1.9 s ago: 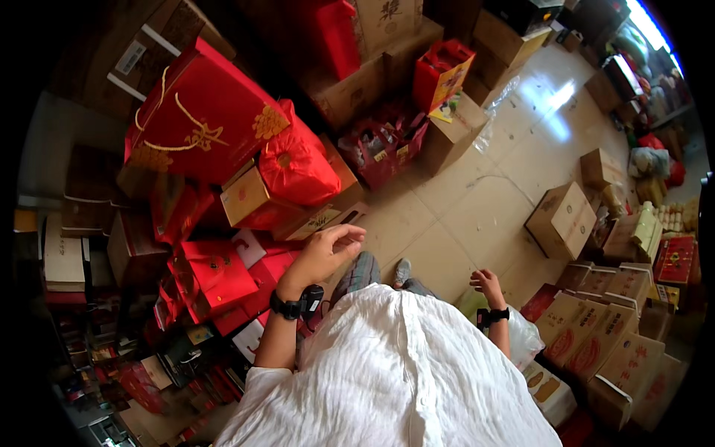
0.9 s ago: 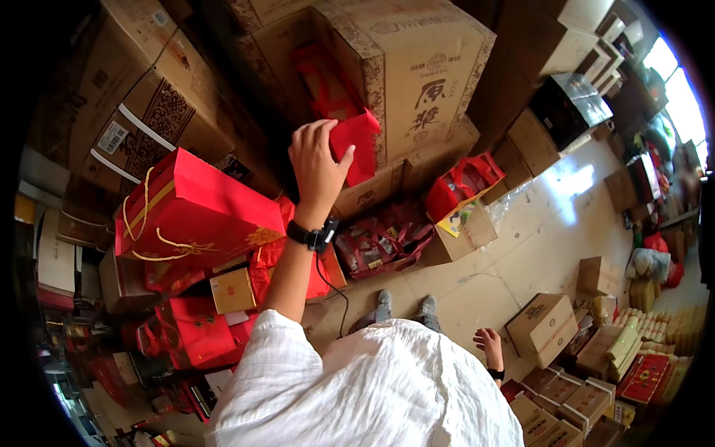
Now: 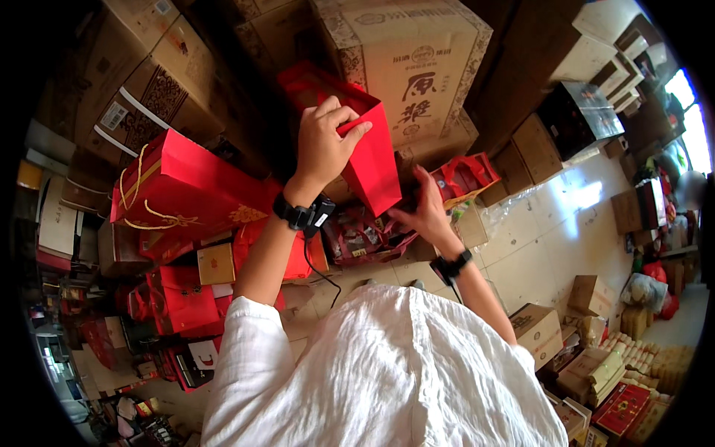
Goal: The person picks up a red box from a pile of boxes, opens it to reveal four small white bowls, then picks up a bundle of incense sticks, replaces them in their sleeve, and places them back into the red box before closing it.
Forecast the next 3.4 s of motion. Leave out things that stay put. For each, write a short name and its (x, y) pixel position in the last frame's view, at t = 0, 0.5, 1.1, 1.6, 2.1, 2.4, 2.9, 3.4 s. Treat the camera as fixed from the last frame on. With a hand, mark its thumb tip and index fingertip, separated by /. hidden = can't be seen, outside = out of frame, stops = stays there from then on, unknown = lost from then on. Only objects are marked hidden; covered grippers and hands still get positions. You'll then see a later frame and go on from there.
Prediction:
red paper gift bag: (357, 145) (378, 194) (496, 319) (552, 329) (608, 267) (617, 237) (629, 212) (647, 198)
red gift box with gold door rings: hidden hidden hidden hidden (608, 247) (616, 211) (631, 185) hidden
left hand: (369, 125)/(351, 124) (376, 159)/(367, 152) (475, 274)/(496, 266) (525, 307)/(548, 296) (597, 260)/(615, 240) (609, 227)/(611, 212) (637, 195)/(637, 181) (653, 168)/(650, 166)
right hand: (391, 210)/(418, 166) (396, 233)/(429, 190) (492, 349)/(526, 323) (558, 352)/(583, 329) (617, 299)/(635, 274) (631, 258)/(640, 236) (632, 240)/(642, 232) (655, 230)/(644, 223)

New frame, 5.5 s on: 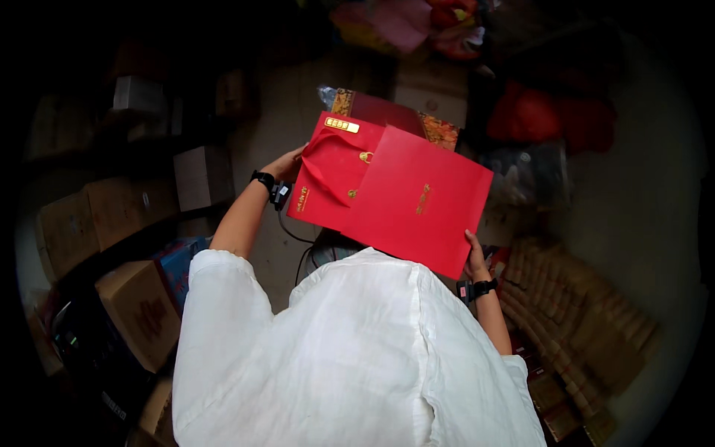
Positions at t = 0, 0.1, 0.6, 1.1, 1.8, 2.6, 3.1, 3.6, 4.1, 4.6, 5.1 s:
red paper gift bag: (419, 201) (426, 198) (460, 183) (483, 136) (427, 106) stops
red gift box with gold door rings: (341, 173) (347, 176) (328, 167) (359, 173) (368, 165) stops
left hand: (310, 142)/(326, 154) (321, 155)/(327, 152) (291, 150)/(281, 130) (354, 143)/(362, 120) (353, 155)/(353, 130) (350, 209)/(342, 169) (347, 209)/(345, 176) (335, 218)/(325, 191) (306, 215)/(319, 232) (322, 187)/(328, 185) (362, 183)/(372, 174)
right hand: (468, 231)/(454, 227) (473, 224)/(460, 221) (500, 204)/(489, 203) (496, 173)/(483, 169) (401, 190)/(408, 176) (375, 210)/(374, 188) (374, 207)/(372, 193) (378, 162)/(377, 151) (364, 187)/(370, 185) (417, 187)/(422, 183) (404, 198)/(408, 193)

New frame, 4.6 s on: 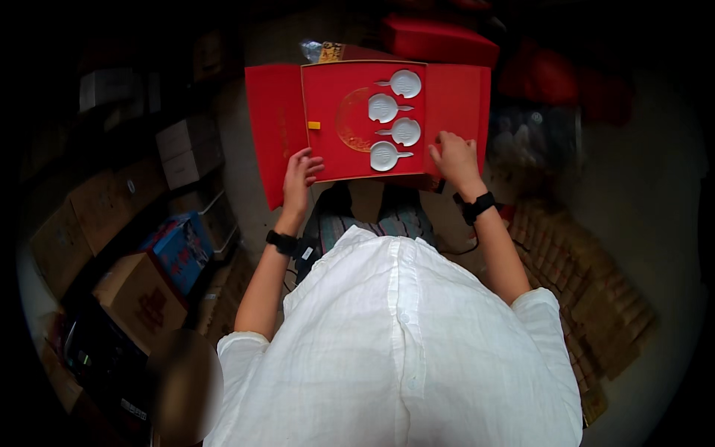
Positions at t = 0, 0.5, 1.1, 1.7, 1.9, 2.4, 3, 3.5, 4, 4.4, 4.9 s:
red inner case with gold circle on flaps: (368, 120) (364, 118) (369, 119) (364, 122) (363, 122) (361, 123) (361, 124) (361, 124) (355, 118) stops
red holder with chopsticks: hidden hidden (336, 124) (336, 124) (336, 124) (336, 124) (333, 126) (333, 128) (333, 128) (325, 128) (315, 126)
left hand: (303, 155)/(314, 149) (359, 142)/(372, 130) (304, 176)/(298, 158) (288, 184)/(287, 165) (285, 181)/(287, 163) (291, 181)/(296, 163) (291, 183)/(295, 165) (287, 181)/(289, 164) (288, 183)/(289, 167) (288, 183)/(290, 172) (305, 181)/(295, 160)
right hand: (435, 146)/(441, 140) (418, 162)/(422, 155) (390, 172)/(393, 162) (390, 176)/(394, 167) (388, 178)/(393, 170) (367, 167)/(371, 168) (340, 121)/(342, 92) (343, 120)/(342, 95) (370, 130)/(364, 110) (370, 127)/(361, 106) (345, 112)/(338, 95)

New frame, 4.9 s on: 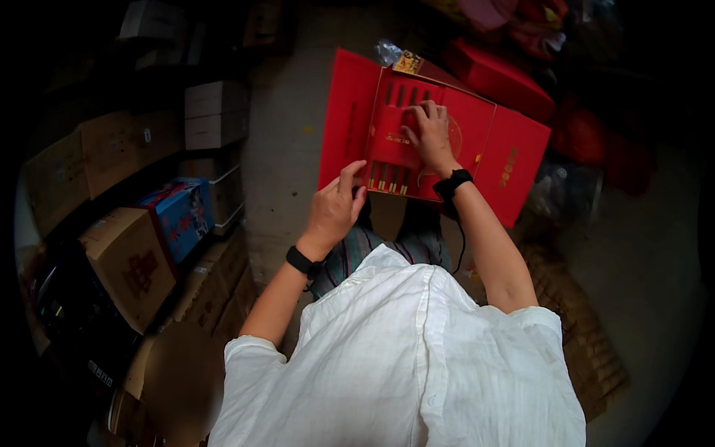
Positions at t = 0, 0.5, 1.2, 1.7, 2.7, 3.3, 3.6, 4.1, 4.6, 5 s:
red inner case with gold circle on flaps: (429, 139) (429, 139) (426, 142) (426, 142) (426, 143) (455, 151) (487, 189) (485, 206) (482, 209) (481, 211)
red holder with chopsticks: (398, 136) (415, 143) (415, 143) (415, 143) (415, 143) (445, 138) (476, 176) (462, 222) hidden hidden
small white dish with handle: (428, 180) (428, 180) (428, 180) (428, 180) (428, 180) (448, 197) (469, 225) (463, 234) hidden hidden
left hand: (361, 187)/(360, 162) (382, 177)/(375, 170) (374, 172)/(377, 165) (363, 176)/(368, 166) (368, 174)/(371, 170) (395, 192)/(401, 177) (455, 201)/(455, 200) (458, 217)/(452, 214) (453, 214)/(450, 189) (448, 197)/(447, 178)
right hand: (408, 127)/(408, 108) (406, 131)/(410, 108) (428, 161)/(460, 143) (449, 180)/(465, 179) (479, 161)/(477, 164) (513, 182)/(509, 182) (524, 225)/(518, 231) (513, 241)/(508, 244) stops

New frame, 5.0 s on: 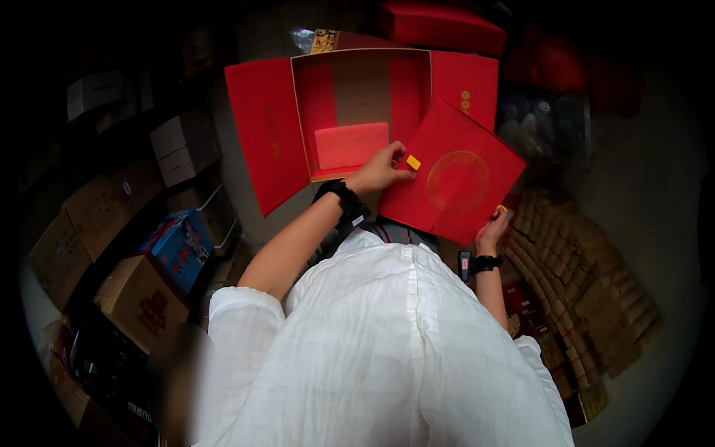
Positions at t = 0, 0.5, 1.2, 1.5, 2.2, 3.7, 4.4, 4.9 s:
red inner case with gold circle on flaps: (457, 181) (426, 161) (360, 167) (363, 162) (362, 128) (355, 119) stops
left hand: (414, 176)/(409, 155) (366, 182)/(359, 158) (293, 165)/(303, 160) (294, 162)/(305, 158) (294, 144)/(300, 140) (323, 155)/(283, 128) (320, 166)/(303, 134) (372, 184)/(383, 160)
right hand: (502, 206)/(497, 213) (488, 172)/(489, 181) (423, 168)/(430, 150) (429, 164)/(433, 149) (415, 169)/(438, 153) (400, 175)/(430, 149) (361, 174)/(359, 164) (426, 166)/(435, 160)

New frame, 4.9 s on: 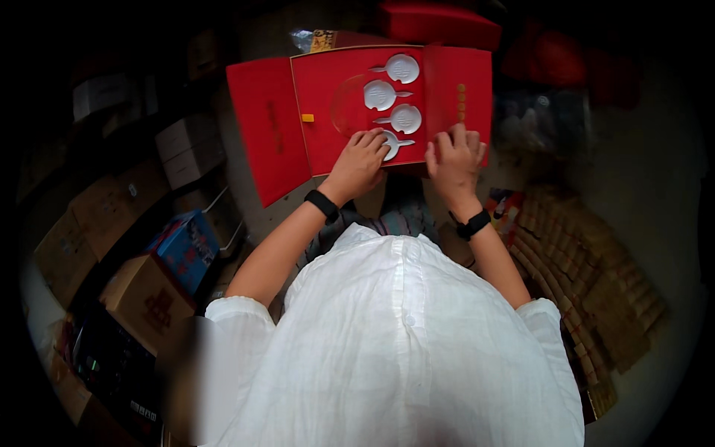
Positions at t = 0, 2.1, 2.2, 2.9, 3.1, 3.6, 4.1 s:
red tray of white dishes: (393, 106) (398, 102) (398, 102) (397, 103) (383, 106) (338, 107) (343, 110)
small white dish with handle: (388, 145) (397, 147) (397, 147) (392, 147) (381, 150) (333, 158) (337, 159)
left hand: (379, 169)/(389, 144) (395, 152)/(374, 137) (397, 151)/(374, 136) (381, 140)/(366, 127) (375, 142)/(367, 128) (327, 150)/(322, 134) (331, 150)/(326, 133)
right hand: (431, 146)/(440, 141) (401, 124)/(402, 124) (401, 124)/(402, 125) (396, 122)/(398, 117) (415, 116)/(418, 109) (416, 119)/(410, 117) (416, 117)/(411, 113)

